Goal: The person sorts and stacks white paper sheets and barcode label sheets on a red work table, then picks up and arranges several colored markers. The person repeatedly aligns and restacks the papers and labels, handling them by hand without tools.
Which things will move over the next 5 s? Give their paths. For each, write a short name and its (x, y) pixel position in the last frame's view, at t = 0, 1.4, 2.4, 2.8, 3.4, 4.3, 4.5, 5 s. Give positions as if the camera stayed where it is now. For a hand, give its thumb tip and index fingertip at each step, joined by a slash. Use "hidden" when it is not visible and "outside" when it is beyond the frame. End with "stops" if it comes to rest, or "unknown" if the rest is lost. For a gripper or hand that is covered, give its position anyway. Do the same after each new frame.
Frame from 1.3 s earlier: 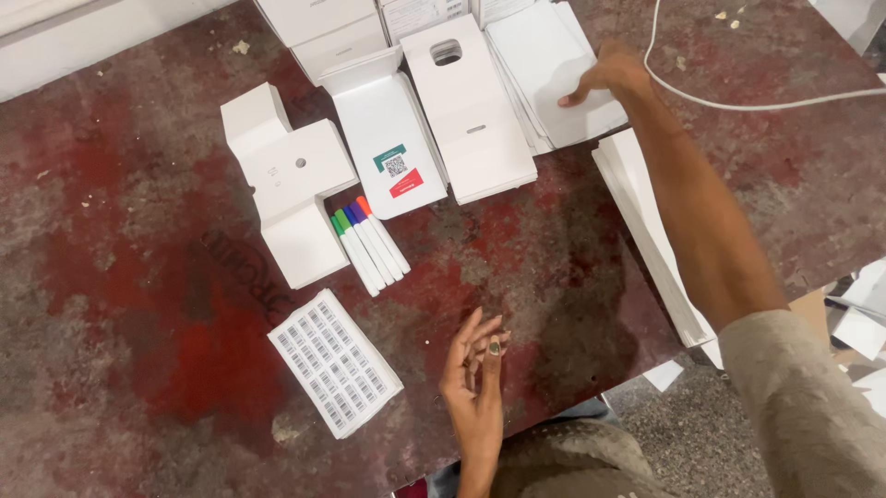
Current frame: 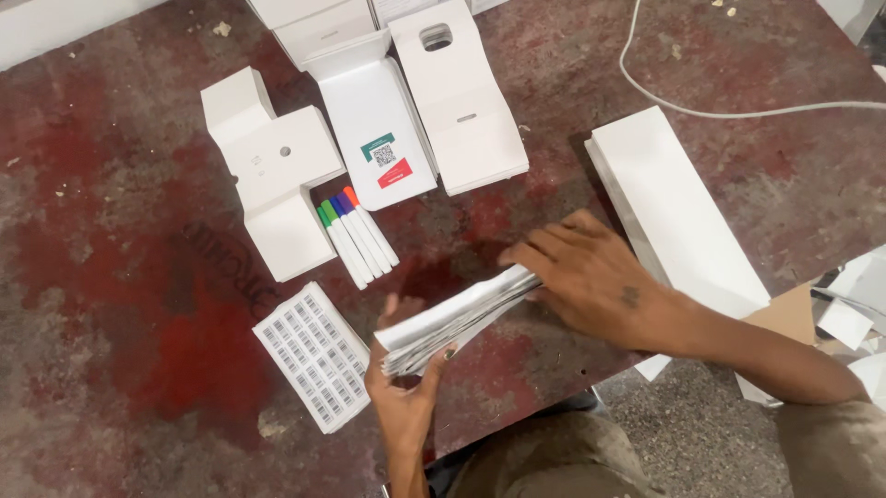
stack of white paper sheets: (460, 318) (461, 341) (507, 357) (523, 355) (498, 184) (559, 55) stops
left hand: (448, 350)/(399, 303) (447, 361)/(444, 338) (466, 357)/(456, 343) (467, 359)/(460, 342) (490, 334)/(461, 292) (483, 339)/(485, 320) (480, 336)/(473, 307) (479, 212)/(441, 184)
right hand: (527, 294)/(513, 261) (538, 337)/(540, 320) (516, 327)/(519, 309) (522, 331)/(523, 304) (564, 221)/(569, 185) (592, 67)/(605, 43) (609, 66)/(632, 27) (477, 100)/(496, 87)

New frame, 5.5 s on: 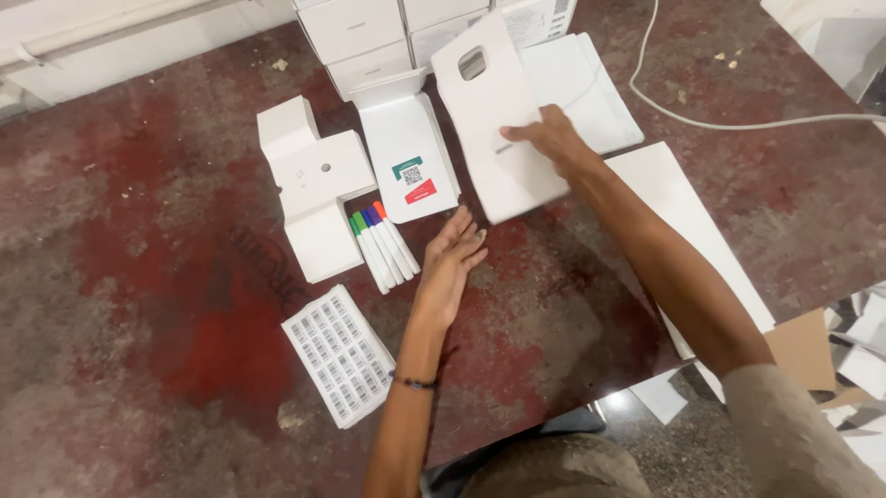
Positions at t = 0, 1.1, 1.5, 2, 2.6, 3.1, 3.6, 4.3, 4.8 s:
stack of long cardboard inserts with oval cutout: (500, 122) (519, 263) (530, 305) (529, 341) (519, 313) (528, 314) (518, 329) (470, 237) (510, 155)
left hand: (476, 234)/(461, 208) (460, 316)/(447, 297) (484, 405)/(471, 360) (450, 418)/(453, 397) (511, 358)/(486, 307) (539, 343)/(491, 339) (524, 356)/(487, 348) (481, 296)/(362, 251) (514, 168)/(469, 120)
right hand: (503, 130)/(523, 117) (542, 272)/(543, 259) (569, 294)/(559, 288) (580, 334)/(569, 317) (573, 323)/(558, 308) (554, 332)/(559, 309) (561, 347)/(546, 325) (530, 306)/(531, 274) (523, 165)/(532, 144)

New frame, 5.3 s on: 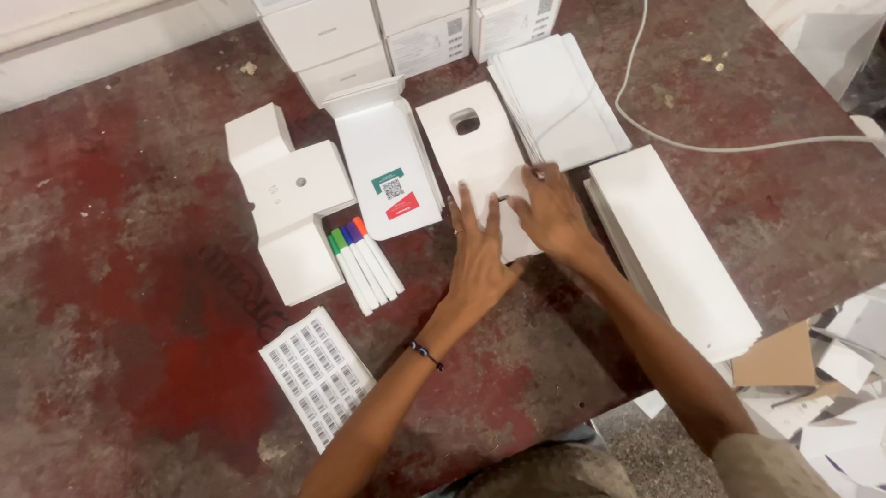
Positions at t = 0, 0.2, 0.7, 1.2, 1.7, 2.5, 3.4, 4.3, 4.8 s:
stack of long cardboard inserts with oval cutout: (485, 169) (488, 172) (489, 156) (483, 139) (478, 151) stops
stack of folded white cards with QR code: (383, 158) (383, 158) (383, 158) (383, 158) (383, 158) (378, 171) (471, 347) (470, 337) (468, 346)
left hand: (522, 263)/(492, 196) (528, 261)/(511, 206) (528, 238)/(514, 189) (517, 219)/(504, 169) (452, 215)/(416, 179) (389, 219)/(365, 197) (476, 421)/(390, 311) (472, 416)/(397, 326) (485, 436)/(399, 343)
right hand: (512, 200)/(528, 168) (542, 240)/(532, 188) (591, 168)/(568, 144) (587, 166)/(563, 142) (485, 215)/(475, 181) (410, 174)/(416, 172) (567, 344)/(562, 326) (523, 330)/(513, 311) (530, 347)/(528, 320)

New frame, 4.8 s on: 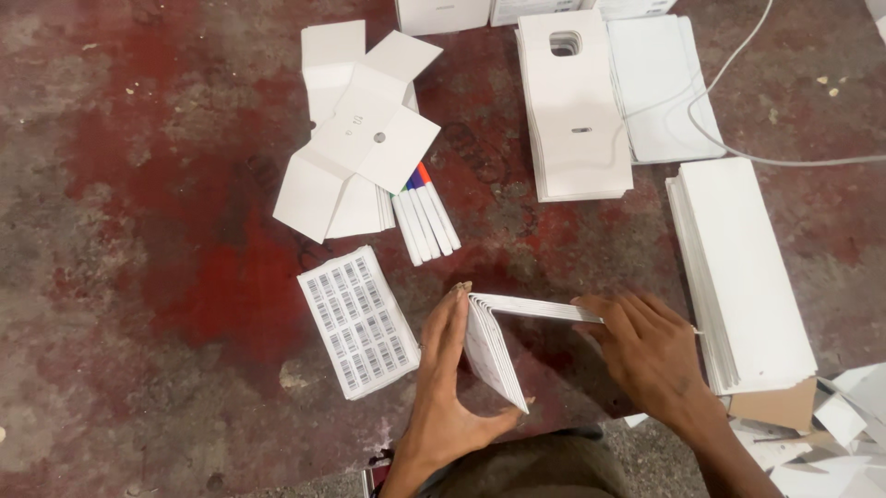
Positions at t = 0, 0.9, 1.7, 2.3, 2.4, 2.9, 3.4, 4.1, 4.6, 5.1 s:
stack of folded white cards with QR code: (547, 311) (554, 322) (494, 245) (494, 191) (491, 178) (480, 96) (485, 110) stops
stack of T-shaped white cardboard cutouts: (357, 134) (357, 134) (357, 134) (357, 134) (357, 134) (357, 134) (357, 134) (357, 134) (347, 139) (342, 120)
left hand: (523, 406)/(459, 294) (522, 376)/(399, 319) (477, 289)/(467, 278) (498, 292)/(477, 232) (486, 270)/(474, 219) (464, 174)/(467, 136) (469, 196)/(467, 150) (481, 194)/(460, 145) (316, 184)/(276, 168) (304, 179)/(299, 183)
right hand: (582, 328)/(589, 301) (576, 320)/(574, 302) (538, 307)/(544, 260) (534, 258)/(534, 220) (530, 244)/(530, 205) (513, 156)/(503, 137) (586, 208)/(585, 162) (603, 199)/(583, 166) (392, 205)/(404, 122) (418, 162)/(376, 88)

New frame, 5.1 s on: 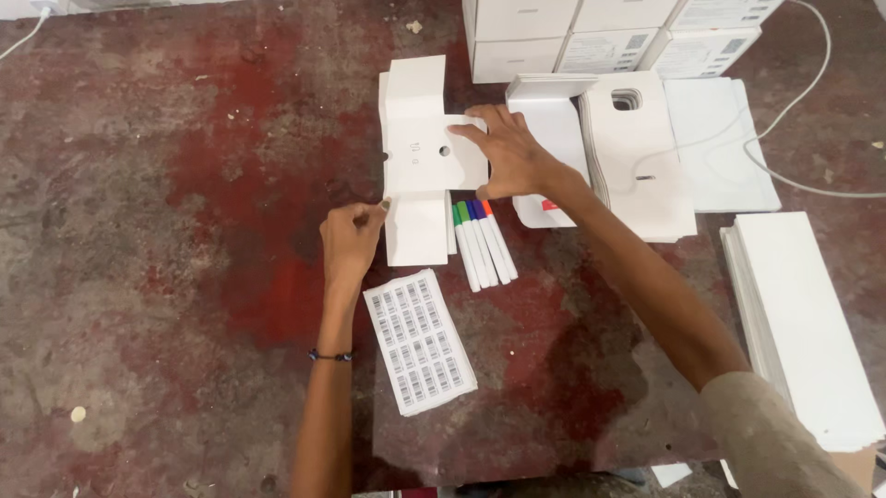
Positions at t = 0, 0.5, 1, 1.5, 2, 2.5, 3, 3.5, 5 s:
stack of T-shaped white cardboard cutouts: (424, 155) (419, 156) (417, 150) (508, 196) (613, 346) (617, 336) (613, 341) (613, 354) (418, 107)
left hand: (384, 204)/(376, 208) (398, 158)/(389, 162) (404, 141)/(381, 147) (501, 227)/(466, 186) (535, 391)/(481, 328) (552, 362)/(550, 329) (570, 357)/(557, 333) (583, 368)/(581, 341) (401, 86)/(400, 84)
right hand: (485, 198)/(456, 128) (481, 199)/(446, 142) (474, 195)/(442, 127) (581, 229)/(584, 146) (644, 343)/(624, 320) (658, 372)/(675, 296) (663, 370)/(679, 354) (650, 370)/(659, 341) (589, 372)/(592, 358)

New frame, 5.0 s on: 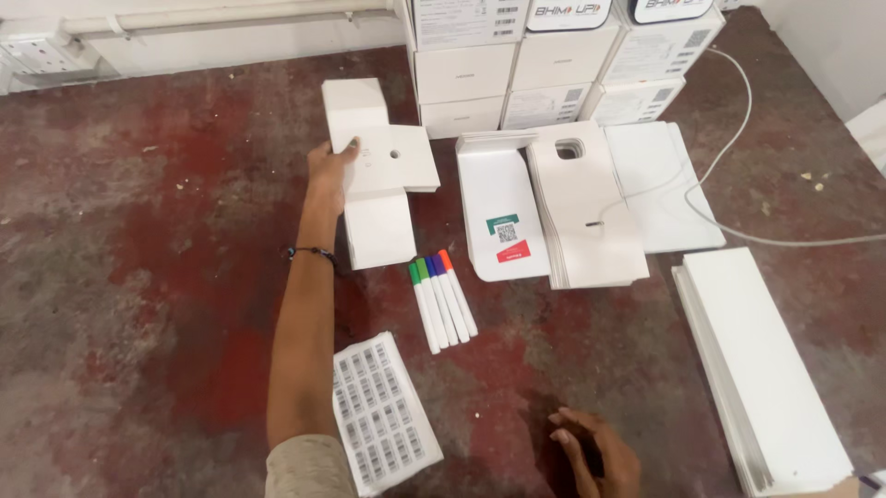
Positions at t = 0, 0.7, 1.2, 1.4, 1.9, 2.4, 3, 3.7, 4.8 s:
stack of T-shaped white cardboard cutouts: (375, 163) (410, 163) (409, 169) stops
bunch of white markers with colored caps: (442, 300) (442, 300) (442, 300) (442, 300) (442, 300) (451, 316) (476, 308) (435, 304) (420, 305)
white marker with purple cap: (451, 297) (451, 297) (451, 297) (451, 297) (451, 297) (460, 317) (487, 311) (488, 274) (471, 269)
left hand: (357, 142)/(357, 140) (396, 144)/(388, 142) (391, 157)/(376, 150) (389, 144)/(357, 132) (415, 301)/(392, 276) (455, 321)/(440, 298) (492, 310)/(486, 291) (452, 296)/(447, 283) (427, 290)/(430, 275)
right hand: (564, 428)/(567, 411) (564, 427)/(568, 411) (566, 426)/(568, 409) (560, 421)/(561, 400) (464, 303)/(472, 266) (463, 332)/(458, 305) (501, 330)/(491, 303) (496, 247)/(499, 219) (458, 279)/(466, 237)

